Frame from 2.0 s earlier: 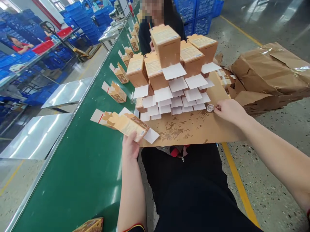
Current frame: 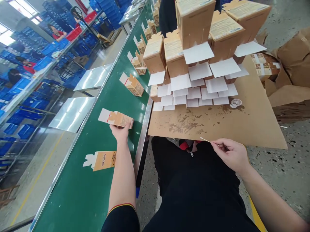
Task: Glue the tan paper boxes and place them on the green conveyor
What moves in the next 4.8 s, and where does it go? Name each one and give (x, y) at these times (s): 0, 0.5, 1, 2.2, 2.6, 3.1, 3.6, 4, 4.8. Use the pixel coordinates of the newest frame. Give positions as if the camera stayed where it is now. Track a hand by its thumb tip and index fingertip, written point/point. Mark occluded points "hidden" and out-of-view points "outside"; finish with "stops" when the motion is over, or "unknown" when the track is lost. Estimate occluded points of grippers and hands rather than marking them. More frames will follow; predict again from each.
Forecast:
cotton swab: (206, 140) (222, 138) (238, 126) (184, 130) (190, 136) (196, 142) (212, 136) (221, 130) (242, 104)
tan paper box: (119, 119) (140, 63) stops
tan paper box: (155, 93) (155, 93) (147, 86) (163, 117) (168, 119) (162, 123) (116, 129) (133, 85) (133, 85)
tan paper box: hidden hidden hidden (148, 85) (148, 85) (148, 85) (148, 85) (148, 85) (146, 117)
left hand: (133, 121)/(118, 120) (127, 99)/(121, 95) (145, 91)/(144, 94) (173, 126)/(162, 117) (178, 130)/(165, 119) (170, 130)/(160, 123) (126, 134)/(105, 133) (131, 89)/(130, 90) (153, 124)/(148, 115)
right hand: (210, 143)/(211, 146) (227, 141)/(226, 144) (242, 129)/(241, 131) (186, 133)/(187, 139) (194, 139)/(195, 145) (202, 144)/(202, 149) (218, 139)/(218, 143) (225, 133)/(226, 137) (240, 105)/(246, 110)

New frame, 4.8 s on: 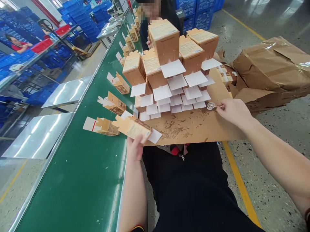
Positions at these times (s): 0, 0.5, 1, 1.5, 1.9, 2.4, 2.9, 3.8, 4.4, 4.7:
cotton swab: (216, 106) (183, 132) (166, 145) (184, 148) (186, 146) (207, 138) (203, 135) (205, 114) (167, 147) (177, 148)
tan paper box: (133, 128) (148, 126) (151, 129) (155, 132) (105, 139) (110, 91) stops
tan paper box: (139, 103) (139, 103) (139, 103) (139, 103) (139, 103) (139, 103) (133, 97) (149, 128) (154, 131) (157, 133)
left hand: (141, 134)/(135, 126) (159, 135)/(148, 127) (162, 137)/(149, 129) (165, 140)/(152, 131) (126, 140)/(105, 138) (103, 146)/(75, 151) (135, 94)/(135, 98) (161, 137)/(148, 129) (165, 140)/(153, 132) (167, 142)/(155, 134)
right hand: (215, 107)/(220, 111) (189, 133)/(189, 135) (171, 146)/(173, 152) (188, 149)/(189, 155) (190, 148)/(191, 153) (210, 140)/(210, 143) (208, 138)/(208, 141) (207, 118)/(207, 121) (173, 149)/(174, 155) (183, 150)/(184, 157)

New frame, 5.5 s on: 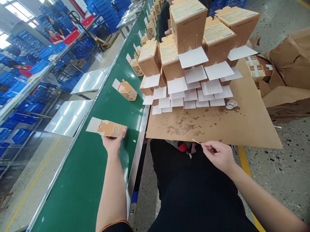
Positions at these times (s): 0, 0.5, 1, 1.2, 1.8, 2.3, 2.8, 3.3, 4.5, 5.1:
cotton swab: (197, 142) (213, 135) (226, 138) (233, 127) (236, 105) (181, 129) (183, 139) (194, 141) (223, 131) (236, 106)
tan paper box: (110, 129) (128, 77) stops
tan paper box: (146, 86) (146, 86) (137, 98) (138, 121) (153, 123) (161, 119) (165, 121) (165, 122) (129, 74) (129, 74)
tan paper box: hidden hidden hidden (146, 86) (146, 86) (146, 86) (146, 86) (146, 86) hidden (125, 109)
left hand: (128, 130)/(112, 129) (119, 97)/(116, 97) (140, 104)/(139, 104) (142, 128)/(140, 122) (165, 128)/(157, 120) (171, 127)/(157, 117) (175, 130)/(160, 122) (171, 131)/(158, 123) unknown
right hand: (201, 144)/(202, 150) (217, 138)/(217, 143) (232, 142)/(231, 144) (239, 131)/(237, 133) (235, 103)/(241, 110) (184, 131)/(184, 136) (189, 141)/(190, 148) (200, 144)/(200, 150) (229, 135)/(227, 137) (235, 106)/(239, 112)

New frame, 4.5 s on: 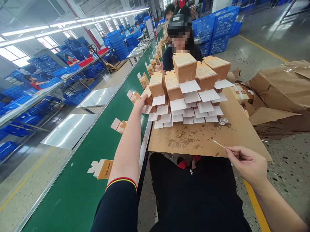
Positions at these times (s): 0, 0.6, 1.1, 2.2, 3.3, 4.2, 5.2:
cotton swab: (219, 144) (228, 123) (193, 142) (184, 163) (206, 147) (228, 122) (179, 157)
tan paper box: hidden (134, 122) (157, 136) (162, 140) (145, 100) stops
tan paper box: hidden hidden (151, 104) (151, 104) (147, 97) (148, 137) (163, 139)
right hand: (225, 149)/(224, 151) (227, 123)/(231, 128) (200, 143)/(199, 146) (192, 165)/(192, 171) (211, 150)/(211, 153) (224, 121)/(231, 127) (184, 160)/(185, 169)

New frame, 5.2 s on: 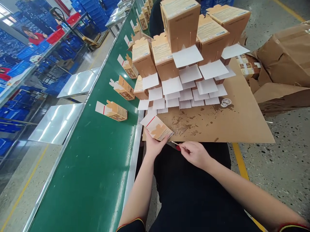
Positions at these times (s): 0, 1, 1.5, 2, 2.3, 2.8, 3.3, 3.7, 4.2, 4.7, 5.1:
cotton swab: (176, 144) (195, 140) (197, 137) (211, 138) (185, 133) (178, 133) (191, 140) (193, 139) (209, 133) (203, 129) (228, 115)
tan paper box: (158, 128) (106, 138) (118, 95) stops
tan paper box: hidden (133, 77) (127, 75) (102, 92) (149, 124) (159, 122) (167, 123) (157, 127) (116, 118) stops
tan paper box: hidden hidden hidden hidden hidden hidden (132, 77) (132, 77) (132, 77) (120, 79) (109, 80)
left hand: (168, 135)/(153, 126) (121, 139)/(100, 141) (122, 68)/(122, 75) (115, 97)/(114, 93) (164, 128)/(153, 117) (170, 127)/(157, 120) (175, 131)/(161, 123) (164, 131)/(150, 124) (110, 137)/(91, 141) unknown
right hand: (182, 146)/(183, 154) (201, 142)/(201, 147) (203, 139)/(202, 144) (217, 141)/(216, 145) (190, 136)/(191, 143) (179, 136)/(181, 140) (197, 143)/(198, 150) (198, 141)/(199, 147) (215, 135)/(214, 140) (209, 131)/(207, 136) (234, 119)/(231, 123)

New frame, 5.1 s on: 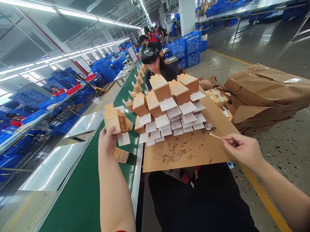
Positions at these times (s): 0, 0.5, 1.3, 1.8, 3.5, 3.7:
cotton swab: (215, 136) (214, 126) (180, 163) (184, 172) (200, 159) (201, 156)
tan paper box: (116, 121) (156, 156) (157, 152) (162, 155) (107, 157) (107, 157)
left hand: (117, 126)/(115, 124) (163, 161)/(154, 152) (166, 156)/(154, 150) (174, 161)/(156, 156) unknown
right hand: (220, 140)/(220, 143) (218, 127)/(217, 130) (183, 165)/(185, 172) (190, 174)/(191, 182) (205, 161)/(205, 165) (206, 158)/(206, 163)

